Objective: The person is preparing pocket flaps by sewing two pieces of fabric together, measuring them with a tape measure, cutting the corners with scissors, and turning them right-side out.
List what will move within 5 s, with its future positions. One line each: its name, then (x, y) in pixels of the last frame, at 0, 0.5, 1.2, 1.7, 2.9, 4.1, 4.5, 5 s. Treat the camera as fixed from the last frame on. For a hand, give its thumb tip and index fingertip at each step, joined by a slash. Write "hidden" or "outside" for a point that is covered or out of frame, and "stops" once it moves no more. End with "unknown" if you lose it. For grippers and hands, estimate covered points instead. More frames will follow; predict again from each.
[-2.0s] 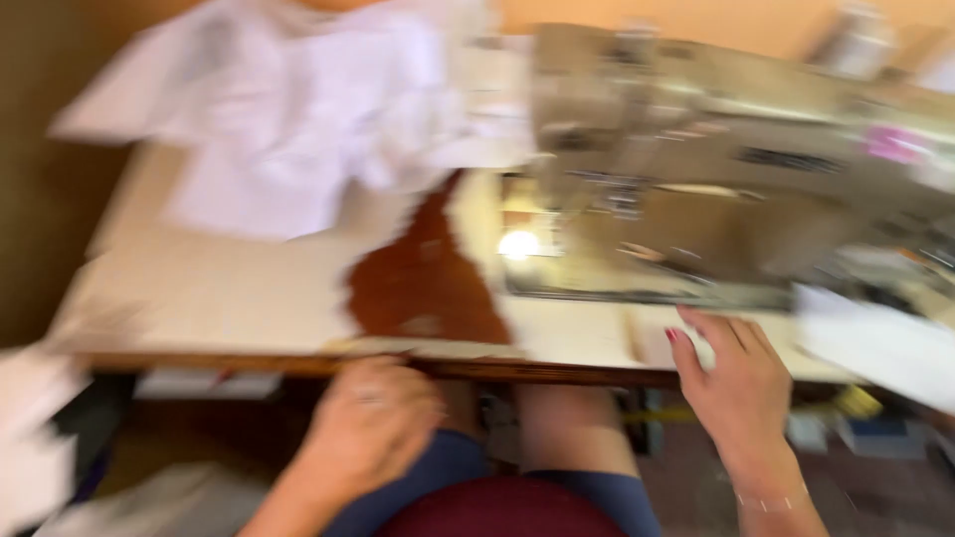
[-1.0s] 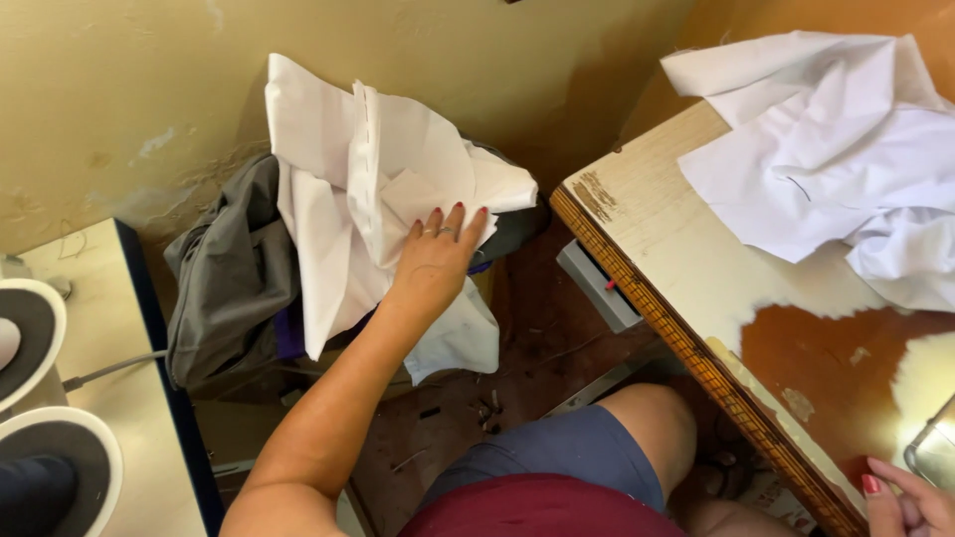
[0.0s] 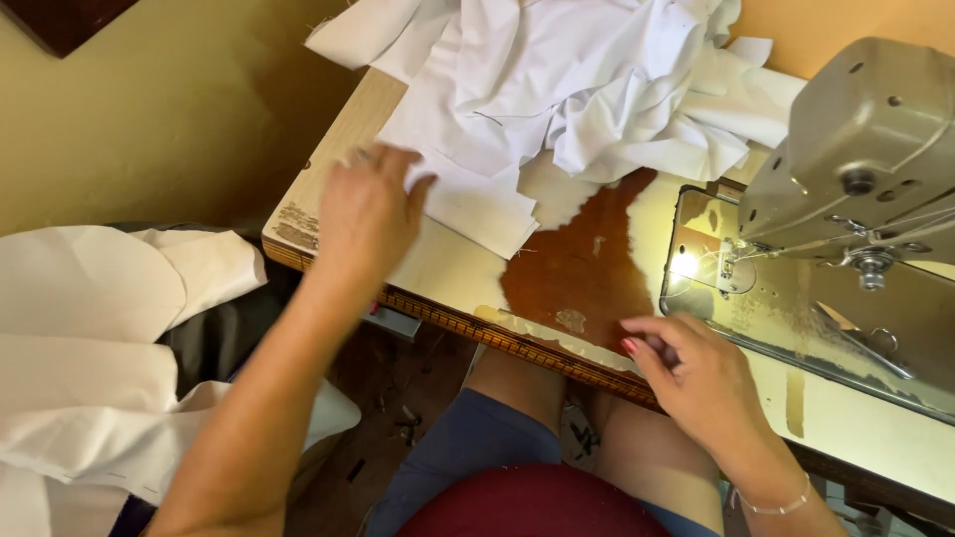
white rectangular fabric piece: (470, 206) (458, 208) (412, 200) (409, 195) (419, 206) (419, 200) (408, 59) (637, 350)
white rectangular fabric piece: (470, 206) (460, 210) (418, 206) (417, 203) (420, 212) (421, 208) (409, 205) (409, 205)
left hand: (433, 173)/(418, 157) (404, 205)/(408, 184) (309, 175)/(327, 172) (411, 244)/(403, 210) (453, 269)/(457, 273) (455, 260)/(456, 265) (378, 38)/(382, 36) (558, 358)/(558, 359)
right hand: (631, 349)/(624, 330) (512, 251)/(522, 244) (510, 245)/(488, 250) (493, 264)/(495, 264) (492, 282)/(488, 255) (498, 280)/(489, 250) (477, 307)/(526, 204) (634, 418)/(631, 413)

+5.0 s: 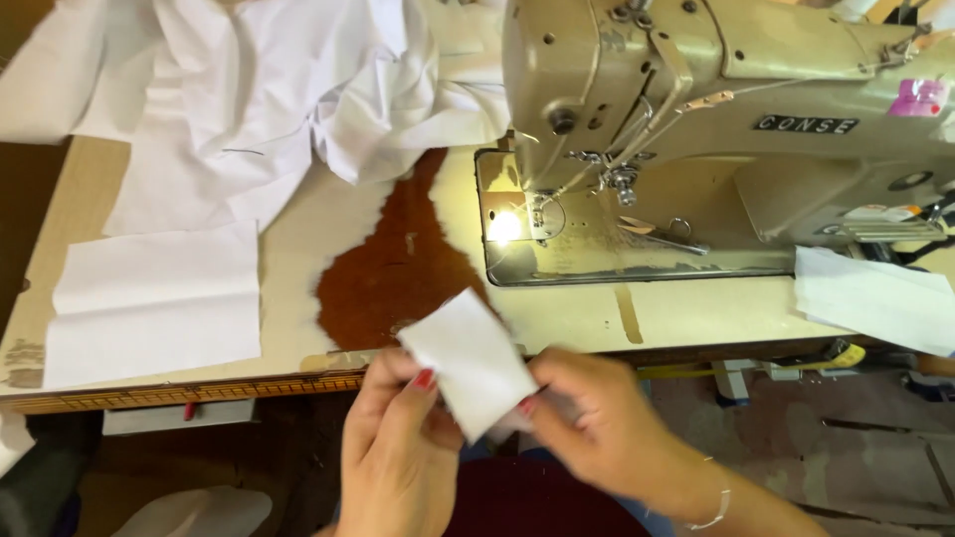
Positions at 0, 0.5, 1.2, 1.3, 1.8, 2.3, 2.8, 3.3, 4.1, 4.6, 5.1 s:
white rectangular fabric piece: (469, 362) (488, 340) (524, 322) (524, 321) (517, 324) (509, 297) (497, 333) (493, 309) (495, 309) (495, 308) (492, 318)
left hand: (429, 378)/(427, 381) (416, 398)/(402, 360) (524, 311)/(517, 279) (528, 305)/(520, 275) (552, 296)/(519, 267) (509, 280)/(479, 202) (440, 361)/(465, 336) (436, 321)/(414, 336) (436, 322)/(415, 344) (472, 356)/(512, 344) (463, 369)/(483, 355)
right hand: (518, 403)/(514, 400) (511, 388)/(510, 315) (541, 230)/(557, 232) (546, 235)/(562, 241) (583, 233)/(604, 265) (560, 342)/(563, 272) (574, 346)/(545, 346) (558, 306)/(583, 333) (560, 305)/(587, 332) (542, 309)/(541, 281) (539, 367)/(510, 359)

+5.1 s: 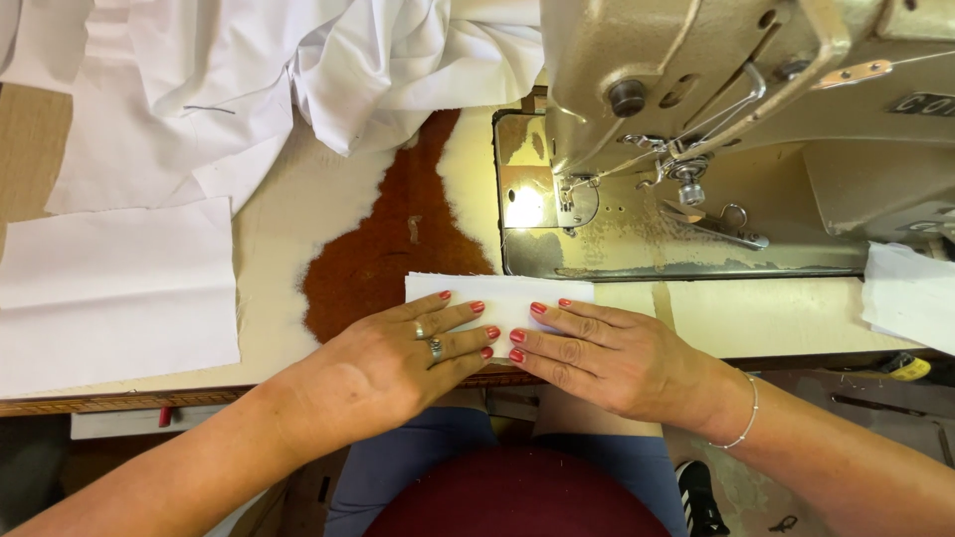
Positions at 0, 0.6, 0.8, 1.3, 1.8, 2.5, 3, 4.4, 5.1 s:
white rectangular fabric piece: (500, 310) (513, 311) (504, 307) (493, 232) (493, 215) (493, 217) (503, 215) (505, 210) (504, 182)
left hand: (465, 370)/(488, 353) (443, 361)/(445, 351) (528, 472)/(574, 338) (515, 386)/(565, 252) (521, 373)/(561, 236) (518, 367)/(564, 249) (527, 370)/(575, 250) (536, 357)/(568, 250) (550, 333)/(567, 218)
right hand: (553, 370)/(520, 359) (615, 371)/(581, 354) (609, 370)/(577, 349) (602, 299)/(569, 276) (580, 320)/(568, 264) (582, 317)/(572, 262) (817, 225)/(816, 220) (580, 281)/(593, 247) (585, 271)/(593, 211)

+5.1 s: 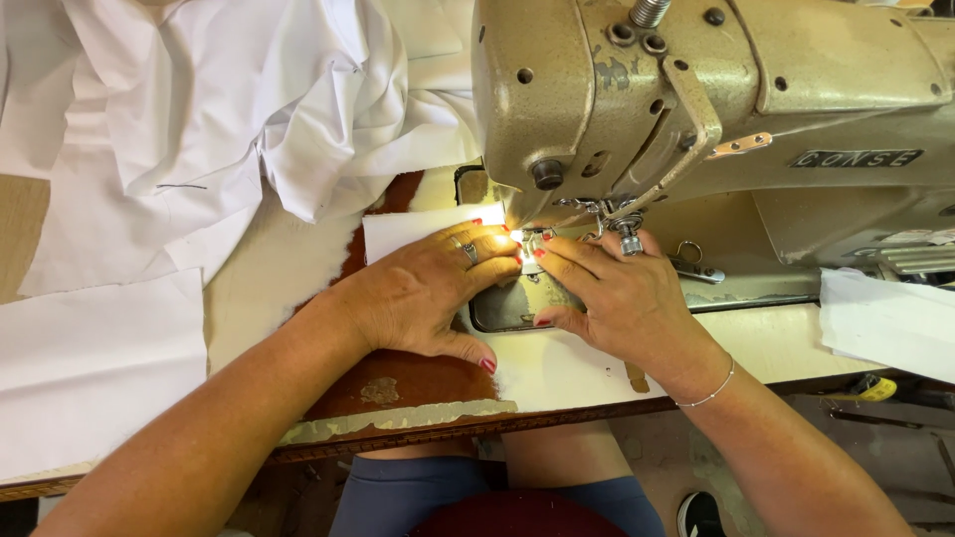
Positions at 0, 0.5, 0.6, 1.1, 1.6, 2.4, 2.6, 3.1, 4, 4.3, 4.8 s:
white rectangular fabric piece: (445, 239) (442, 229) (444, 230) (434, 225) (405, 231) stops
white rectangular fabric piece: (95, 373) (95, 373) (95, 373) (95, 373) (93, 341) (344, 375) (397, 376) (439, 353) (453, 354) (448, 356) (432, 364)
left hand: (504, 379)/(518, 264) (505, 353)/(513, 261) (501, 351)/(518, 255) (496, 337)/(510, 241) (225, 428)/(116, 368) (299, 413)/(309, 391) (326, 422)/(349, 385) (389, 393)/(376, 397) (388, 364)/(360, 403) (437, 411)/(486, 386) (503, 483)/(517, 390)
right hand: (536, 314)/(540, 257) (886, 276)/(914, 256) (859, 282)/(912, 259) (819, 279)/(861, 238) (530, 372)/(520, 359) (463, 363)/(410, 383) (518, 375)/(468, 384) (524, 367)/(527, 369) (520, 346)/(559, 370) (513, 352)/(540, 300) (531, 415)/(521, 372)

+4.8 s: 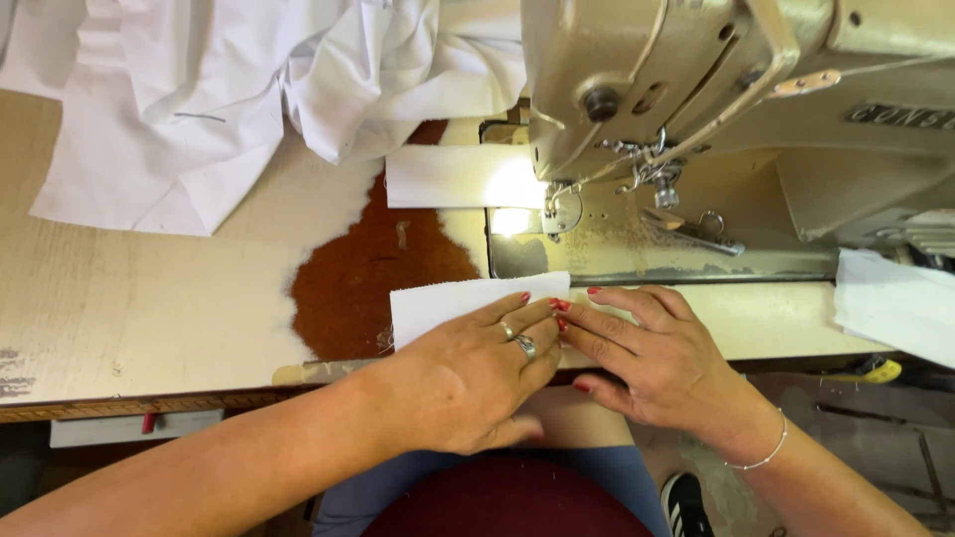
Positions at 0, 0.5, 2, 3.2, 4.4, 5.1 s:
white rectangular fabric piece: (477, 315) (479, 262) (487, 256) (487, 235) (472, 204) (483, 186)
metal thread snips: (694, 233) (694, 233) (694, 233) (694, 233) (694, 233) (714, 243)
left hand: (541, 435)/(560, 346) (493, 427)/(554, 286) (512, 394)/(559, 283) (508, 371)/(554, 263) (511, 317)/(547, 223) (529, 289)/(552, 180)
right hand: (572, 371)/(565, 328) (562, 384)/(558, 279) (923, 270)/(929, 251) (560, 309)/(576, 272) (893, 286)/(921, 266) (737, 269)/(714, 232)

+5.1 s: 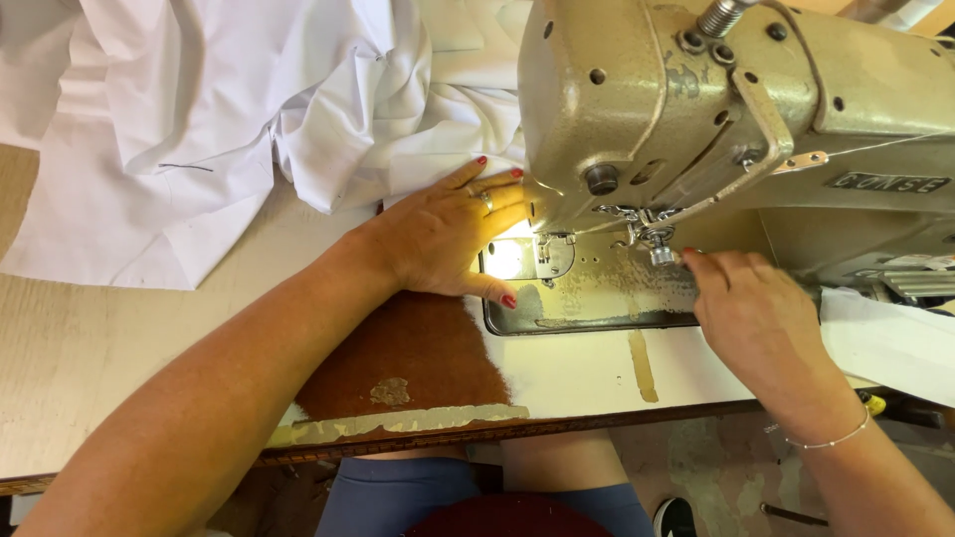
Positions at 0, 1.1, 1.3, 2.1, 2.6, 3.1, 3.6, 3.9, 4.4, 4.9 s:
white rectangular fabric piece: (465, 192) (465, 192) (465, 192) (371, 251) (382, 264) (386, 266) (416, 324) stops
white rectangular fabric piece: (470, 209) (382, 309) (334, 361) (367, 373) (192, 412) (95, 371) stops
metal thread snips: (689, 263) (645, 257) (580, 322) (450, 327) (633, 288) (661, 285) stops
yellow tape measure: (874, 404) (874, 404) (874, 404) (874, 404) (874, 404) (874, 404) (766, 378) (759, 407) (722, 479) (545, 395)
left hand: (516, 308)/(536, 202) (437, 438)/(459, 286) (413, 459)/(430, 344) (471, 365)/(442, 244) (323, 360)/(260, 250) (424, 379)/(402, 267) (518, 453)/(492, 337) (648, 536)/(633, 411) outside (499, 366)/(486, 364)
right hand: (713, 286)/(690, 251) (638, 271)/(651, 245) (588, 313)/(594, 297) (493, 303)/(481, 302) (640, 289)/(642, 258) (610, 439)/(645, 455) (695, 422)/(688, 414) (606, 475)/(605, 446) outside/(515, 464) (546, 377)/(524, 368)

